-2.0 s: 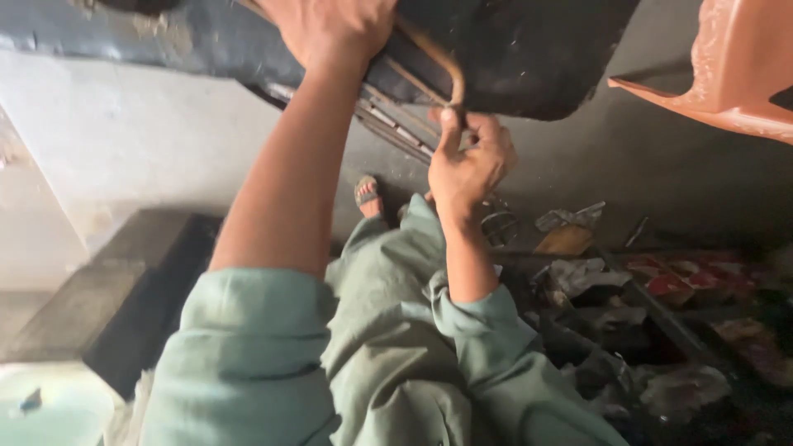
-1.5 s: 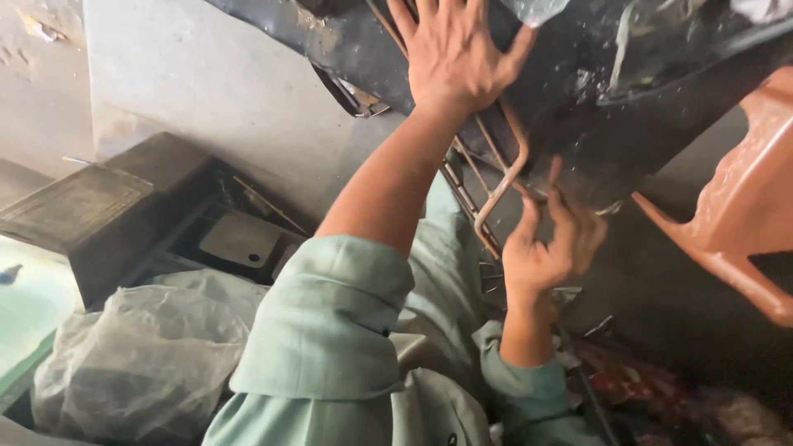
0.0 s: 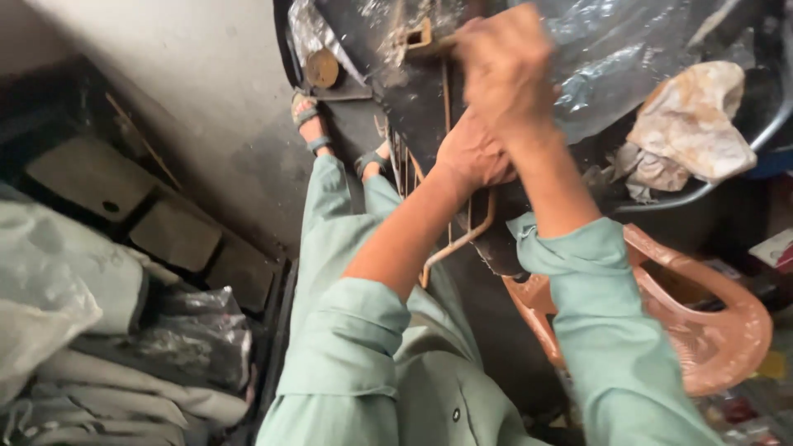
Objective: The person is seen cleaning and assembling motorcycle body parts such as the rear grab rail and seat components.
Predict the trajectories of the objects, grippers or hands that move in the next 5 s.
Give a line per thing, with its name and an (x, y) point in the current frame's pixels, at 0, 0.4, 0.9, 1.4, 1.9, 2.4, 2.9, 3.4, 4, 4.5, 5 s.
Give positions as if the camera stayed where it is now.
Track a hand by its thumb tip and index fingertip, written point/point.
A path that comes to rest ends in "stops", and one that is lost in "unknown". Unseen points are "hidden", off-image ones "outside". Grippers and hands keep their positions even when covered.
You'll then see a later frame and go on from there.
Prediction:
rusty metal motorcycle guard rack: (428, 186) (431, 186) (420, 169) (422, 163) (448, 170) (432, 158) (426, 161) (417, 157) (416, 154) (422, 154) (427, 150)
small brown sandpaper strip: hidden (478, 13) (491, 9) (404, 12) (415, 29) (415, 16) (428, 39) (425, 45) (421, 41) (421, 41) (424, 29)
left hand: (518, 167)/(542, 117) (527, 158)/(543, 113) (526, 153)/(540, 100) (544, 146)/(569, 94) (565, 154)/(580, 112) (547, 136)/(564, 83) (536, 143)/(558, 86) (533, 143)/(552, 83) (530, 135)/(549, 76) (535, 148)/(555, 88) (542, 136)/(564, 74)
right hand: (473, 47)/(470, 35) (491, 55)/(499, 36) (510, 22)/outside (405, 12)/outside outside (436, 24)/(412, 15) (462, 24)/(434, 29) (469, 26)/(427, 45) (466, 24)/(420, 35) (455, 46)/(430, 44) (465, 32)/(430, 36)

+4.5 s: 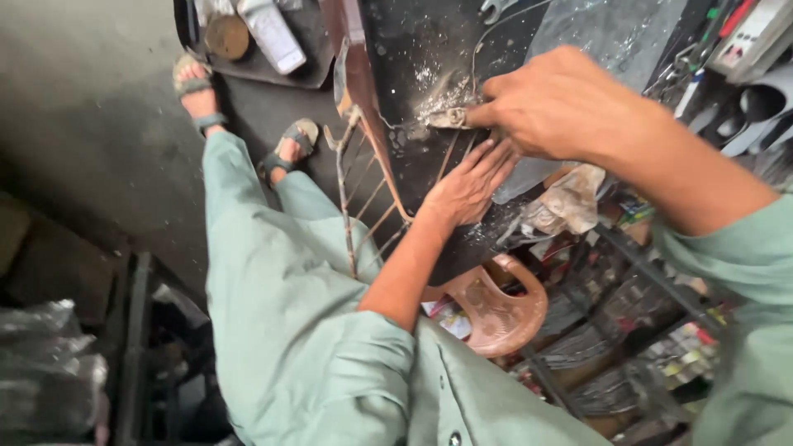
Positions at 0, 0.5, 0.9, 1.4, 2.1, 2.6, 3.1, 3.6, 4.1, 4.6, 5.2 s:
rusty metal motorcycle guard rack: (384, 173) (388, 169) (391, 168) (435, 196) (445, 170) (461, 158) (451, 185) (458, 184) (452, 168) (476, 165) (408, 193)
small brown sandpaper strip: (475, 116) (478, 106) (597, 87) (465, 102) (491, 98) (497, 82) (480, 128) (493, 101) (495, 105) (536, 103) (507, 98)
left hand: (486, 194)/(512, 155) (493, 185)/(523, 148) (491, 189)/(527, 149) (491, 191)/(516, 139) (476, 189)/(503, 140) (493, 177)/(521, 126) (484, 197)/(506, 152) (488, 197)/(516, 144) (486, 191)/(516, 137) (520, 175)/(551, 118) (474, 184)/(501, 133)
right hand: (509, 138)/(479, 121) (517, 129)/(480, 113) (554, 117)/(541, 101) (473, 129)/(475, 109) (490, 114)/(486, 90) (498, 104)/(497, 82) (479, 146)/(475, 121) (495, 130)/(488, 105) (497, 126)/(483, 102) (527, 122)/(540, 90) (506, 86)/(498, 80)

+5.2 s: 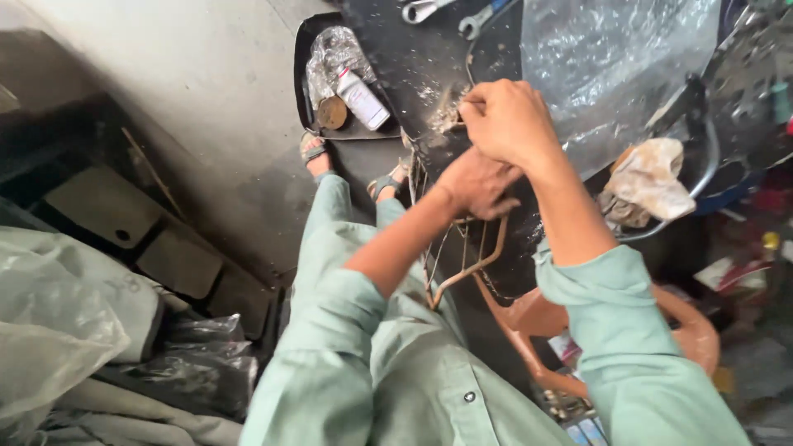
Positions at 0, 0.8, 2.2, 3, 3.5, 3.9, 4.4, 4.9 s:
rusty metal motorcycle guard rack: (446, 223) (444, 198) (462, 181) (454, 174) (444, 175) (430, 175) (419, 162) (419, 170)
small brown sandpaper strip: (465, 113) (437, 118) (489, 56) (522, 16) (514, 47) (439, 90) (430, 91) (429, 101)
left hand: (513, 203)/(530, 148) (535, 171)/(548, 143) (512, 129)/(519, 74) (533, 112)/(524, 57) (520, 118)/(516, 61) (507, 109)/(515, 71) (507, 114)/(523, 72) (519, 101)/(525, 59)
right hand: (466, 103)/(466, 101) (443, 102)/(444, 110) (508, 46)/(475, 42) (551, 26)/(511, 34) (504, 57)/(494, 61) (422, 91)/(428, 82) (424, 93)/(428, 89) (424, 91)/(422, 82)

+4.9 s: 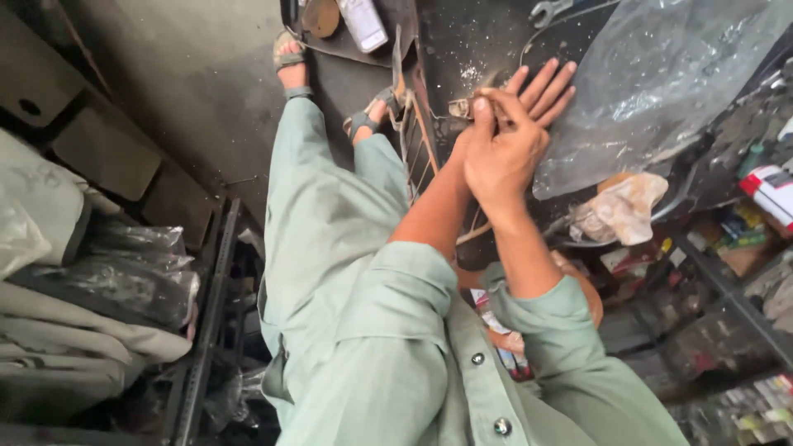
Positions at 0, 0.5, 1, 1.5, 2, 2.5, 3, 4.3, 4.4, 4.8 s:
rusty metal motorcycle guard rack: (424, 142) (424, 141) (439, 135) (467, 189) (464, 162) (442, 279) (552, 409) (755, 416) (747, 412) (708, 384)
small brown sandpaper strip: (488, 104) (487, 88) (595, 101) (535, 208) (537, 202) (508, 245) (579, 247) (538, 73) (532, 86) (535, 69)
left hand: (548, 106)/(574, 68) (534, 111)/(570, 73) (563, 111)/(587, 49) (558, 141)/(586, 107) (421, 227)/(421, 214) (392, 400)/(360, 378) outside outside outside outside
right hand: (488, 92)/(487, 79) (480, 100)/(480, 88) (571, 111)/(575, 95) (498, 205)/(524, 198) (507, 207)/(523, 198) (492, 225)/(485, 232) (575, 251)/(595, 237) (541, 78)/(532, 89) (537, 84)/(527, 98) (532, 83)/(521, 103)

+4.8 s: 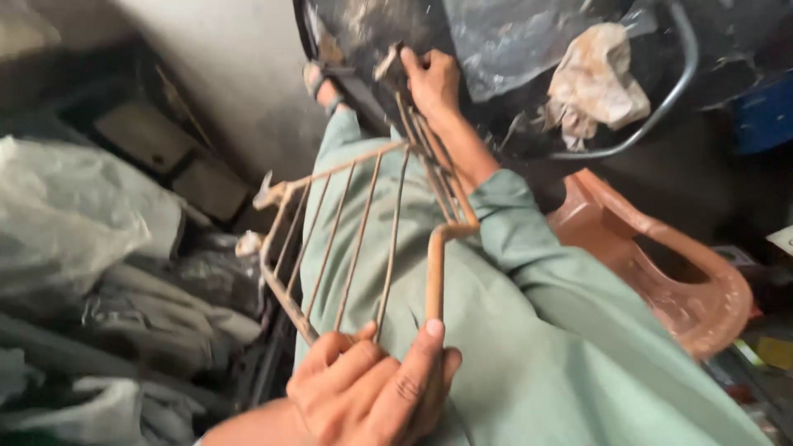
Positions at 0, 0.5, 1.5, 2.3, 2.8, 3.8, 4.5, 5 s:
rusty metal motorcycle guard rack: (378, 211) (358, 180) (303, 219) (275, 209) (264, 207) (280, 188) (273, 187) (264, 180)
small brown sandpaper strip: (404, 56) (398, 68) (404, 54) (415, 86) (421, 105) (386, 120) (383, 125) (375, 111)
left hand: (444, 354)/(435, 333) (427, 330)/(422, 302) (406, 381)/(373, 332) (206, 298)/(163, 243) (226, 252)/(199, 269) (243, 238)/(224, 240) (239, 232)/(213, 225) (232, 233)/(212, 223)
right hand: (403, 67)/(414, 89) (399, 65)/(407, 87) (412, 57)/(424, 78) (340, 152)/(344, 176) (428, 109)/(428, 112) (394, 135)/(388, 117) (390, 134)/(384, 121) (387, 136)/(383, 125)

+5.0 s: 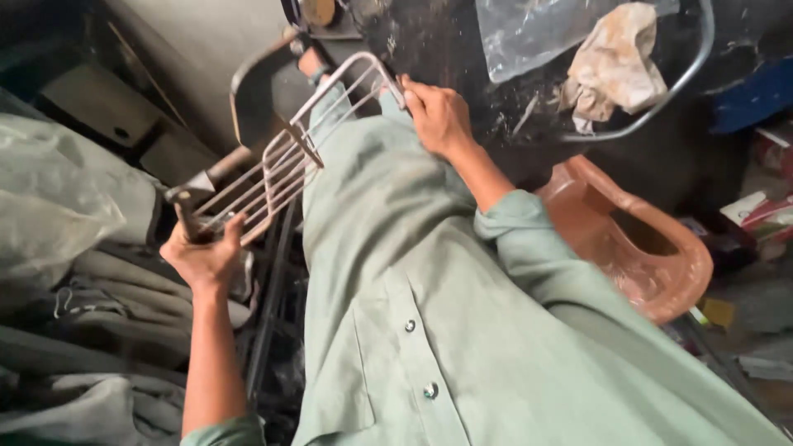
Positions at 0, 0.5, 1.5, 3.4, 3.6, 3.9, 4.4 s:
rusty metal motorcycle guard rack: (275, 161) (272, 166) (296, 171) (466, 199) (448, 220) (439, 221) (429, 224)
small brown sandpaper strip: (403, 84) (404, 89) (542, 93) (676, 160) stops
stained white rag: (613, 64) (613, 64) (613, 64) hidden outside outside (467, 47)
left hand: (243, 222)/(219, 210) (239, 208)/(210, 219) (243, 202)/(211, 195) (436, 216)/(416, 196) (408, 220)/(395, 206) (399, 217)/(386, 197) (385, 179)/(379, 172)
right hand: (413, 113)/(408, 100) (415, 101)/(410, 92) (537, 103)/(540, 83) unknown

